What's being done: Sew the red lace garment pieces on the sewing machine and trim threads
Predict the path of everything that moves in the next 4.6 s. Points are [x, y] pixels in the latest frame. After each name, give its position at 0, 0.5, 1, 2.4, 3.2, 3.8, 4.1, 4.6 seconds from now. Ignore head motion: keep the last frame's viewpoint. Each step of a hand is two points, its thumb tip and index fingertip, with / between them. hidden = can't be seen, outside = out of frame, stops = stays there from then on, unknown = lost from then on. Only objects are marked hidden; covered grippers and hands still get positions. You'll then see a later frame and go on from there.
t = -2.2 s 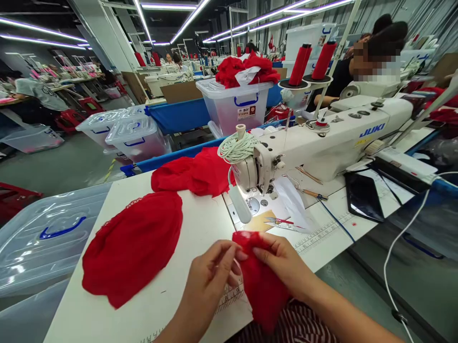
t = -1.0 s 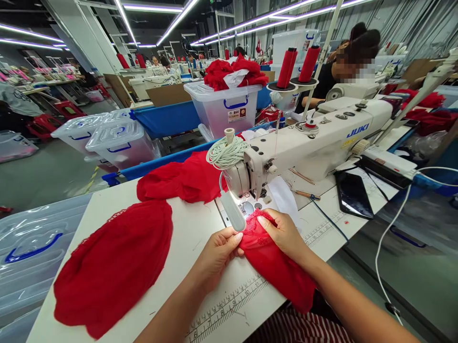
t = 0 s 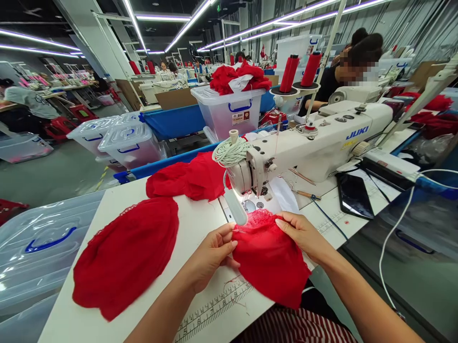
red lace cup piece: [270, 255] [274, 253] [268, 259] [261, 257] [239, 260] [243, 250] [235, 253] [236, 255]
left hand: [246, 241]/[248, 235] [246, 228]/[243, 236] [244, 228]/[245, 239] [233, 238]/[228, 223] [240, 227]/[237, 235] [224, 219]/[231, 229] [222, 238]/[213, 246] [207, 250]/[214, 238]
right hand: [274, 220]/[272, 228] [281, 220]/[279, 229] [259, 229]/[261, 230] [258, 229]/[258, 236] [249, 223]/[247, 233] [259, 214]/[260, 226] [263, 216]/[259, 220] [219, 299]/[210, 288]

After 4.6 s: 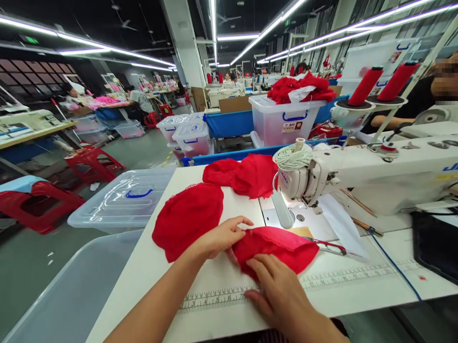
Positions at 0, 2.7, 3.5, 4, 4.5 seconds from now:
red lace cup piece: hidden [190, 270] [211, 315] [257, 278] [254, 259]
left hand: [248, 235]/[254, 228] [208, 241]/[205, 246] [245, 274]/[247, 283] [217, 202]/[219, 206] unknown

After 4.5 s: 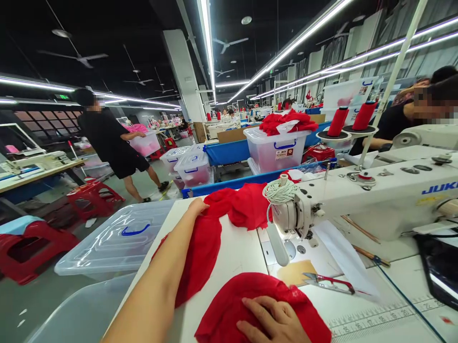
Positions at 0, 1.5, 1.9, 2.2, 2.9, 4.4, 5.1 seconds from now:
red lace cup piece: [258, 307] outside stops
red fabric cup piece: hidden [247, 314] [253, 311] [269, 303] [288, 293] outside outside
right hand: [249, 330]/[240, 321] [258, 302]/[253, 293] [285, 302]/[282, 287] [314, 315]/[309, 294] [311, 325]/[310, 319] [237, 294]/[223, 289] [235, 292]/[221, 282]

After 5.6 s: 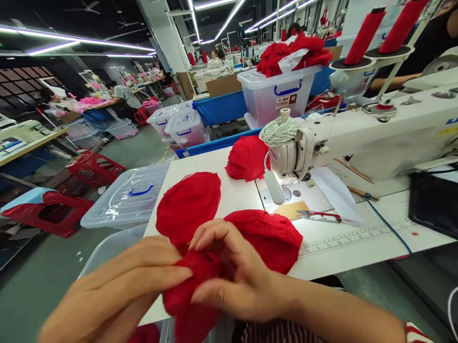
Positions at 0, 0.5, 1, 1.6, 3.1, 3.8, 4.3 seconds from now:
red lace cup piece: [270, 238] [249, 248] [256, 245] [254, 248] [257, 239] [310, 243] [317, 237]
red fabric cup piece: [192, 295] [143, 293] [171, 301] stops
red fabric cup piece: hidden hidden hidden hidden [213, 250] [236, 240] [237, 240]
right hand: [194, 303]/[201, 253] [279, 252]/[269, 251] [289, 259]/[284, 269] [298, 230]/[293, 220] [286, 221]/[286, 220] [355, 233]/[352, 225] [286, 248]/[280, 242]

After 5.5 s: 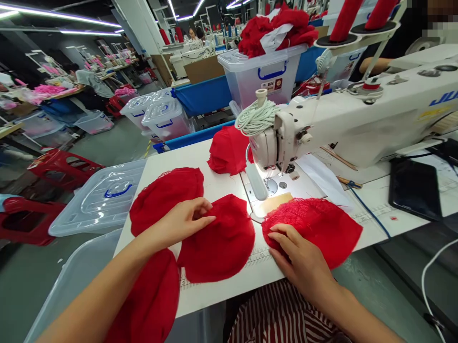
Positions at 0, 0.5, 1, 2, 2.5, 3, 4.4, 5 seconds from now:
red lace cup piece: hidden hidden hidden [214, 224] [218, 231] [219, 237] [217, 220] [217, 220]
red lace cup piece: [313, 231] [311, 234] [311, 233] [311, 233] [311, 233] [311, 233] [310, 227] [271, 245]
red fabric cup piece: [218, 242] [218, 251] [216, 242] [225, 265] [231, 289] [232, 291] [224, 252] [244, 277]
left hand: [220, 215]/[216, 216] [226, 224]/[243, 211] [191, 237]/[185, 246] [189, 218]/[191, 214] [199, 220]/[204, 204] [229, 205]/[227, 208] [247, 244]/[244, 247] [245, 253]/[249, 259]
right hand: [275, 245]/[269, 238] [261, 243]/[254, 226] [247, 249]/[240, 254] [246, 256]/[237, 255] [243, 331]/[248, 332] [247, 342]/[244, 337] [279, 245]/[274, 246] [258, 276]/[252, 264]

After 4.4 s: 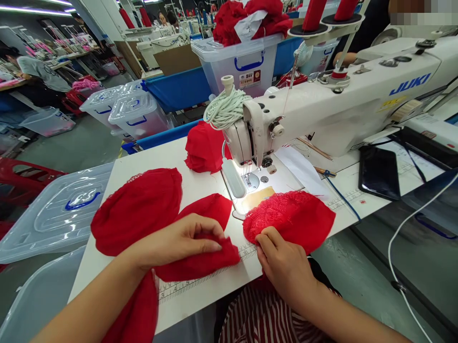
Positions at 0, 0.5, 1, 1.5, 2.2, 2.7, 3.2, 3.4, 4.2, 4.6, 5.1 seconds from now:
red lace cup piece: [204, 213] [204, 213] [204, 213] [204, 213] [200, 232] [205, 248] [208, 230] [208, 227] [201, 238] [260, 230] [276, 228]
red lace cup piece: [290, 221] [247, 248] hidden hidden [261, 264] [264, 256] [269, 251] [274, 246] [212, 327] [187, 271] [190, 276]
red fabric cup piece: [200, 259] [219, 286] [196, 334] outside [74, 331] stops
left hand: [225, 247]/[223, 251] [218, 261]/[223, 267] outside outside [192, 209]/[198, 210] [219, 207]/[222, 216] [220, 233]/[228, 228] [223, 247]/[230, 236] [217, 310]/[222, 317] [161, 259]/[168, 237] [213, 224]/[205, 231]
right hand: [261, 242]/[257, 244] [234, 283]/[228, 271] unknown

